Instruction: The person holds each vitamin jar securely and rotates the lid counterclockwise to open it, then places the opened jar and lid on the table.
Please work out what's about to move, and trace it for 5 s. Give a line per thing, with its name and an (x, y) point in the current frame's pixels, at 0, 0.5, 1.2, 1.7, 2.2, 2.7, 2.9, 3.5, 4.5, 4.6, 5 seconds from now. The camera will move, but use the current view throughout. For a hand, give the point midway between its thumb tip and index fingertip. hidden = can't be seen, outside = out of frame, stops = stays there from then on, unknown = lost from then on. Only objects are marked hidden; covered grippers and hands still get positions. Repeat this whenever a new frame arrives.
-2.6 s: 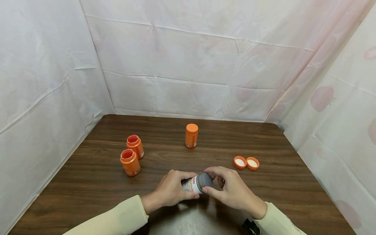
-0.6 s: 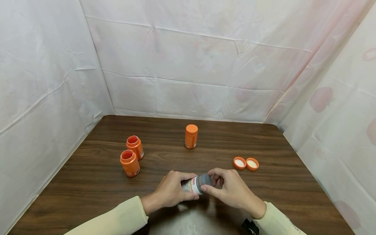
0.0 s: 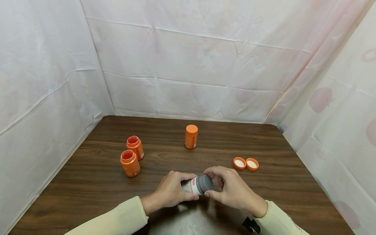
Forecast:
grey vitamin jar with white label: (192, 186) (191, 187) (191, 187) (193, 186) (194, 185) (193, 185) (193, 184) (192, 183) (190, 180) stops
grey lid with orange inner rim: (206, 183) (206, 183) (207, 184) (210, 183) (214, 182) (217, 183) (218, 183) (222, 181) (236, 177) (239, 177) (246, 175)
left hand: (199, 191) (199, 191) (199, 190) (198, 190) (198, 190) (197, 189) (197, 189) (196, 188) (193, 184) stops
right hand: (203, 187) (204, 187) (206, 187) (209, 186) (213, 186) (216, 186) (218, 187) (223, 186) (239, 182) (240, 181) (248, 179)

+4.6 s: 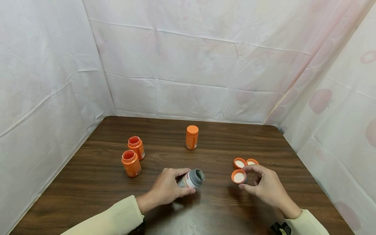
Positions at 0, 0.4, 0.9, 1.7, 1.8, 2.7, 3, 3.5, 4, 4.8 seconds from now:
grey vitamin jar with white label: (190, 180) (190, 177) (189, 177) (189, 177) (189, 177) (181, 167) (177, 163) (172, 157) (169, 153) (162, 147)
grey lid with orange inner rim: (239, 177) (246, 175) (253, 174) (257, 179) (257, 179) (259, 182) stops
left hand: (194, 183) (192, 181) (191, 180) (191, 179) (191, 180) (183, 170) (179, 165) (173, 158) (169, 153) (161, 146)
right hand: (241, 181) (248, 179) (255, 177) (260, 182) (260, 182) (259, 183) (255, 180) (243, 179) (230, 186) (226, 190)

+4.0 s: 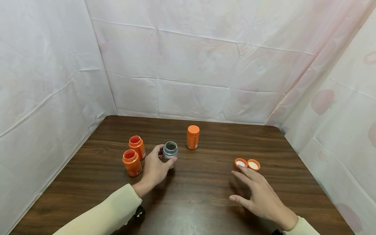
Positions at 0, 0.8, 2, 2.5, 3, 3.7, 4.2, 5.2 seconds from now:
grey vitamin jar with white label: (170, 153) (162, 147) (158, 145) (158, 147) stops
left hand: (170, 153) (161, 146) (157, 141) (171, 136) (185, 145) (188, 139) (189, 137) (192, 135)
right hand: (231, 186) (227, 190) (227, 191) (227, 190) (224, 191) (223, 193) stops

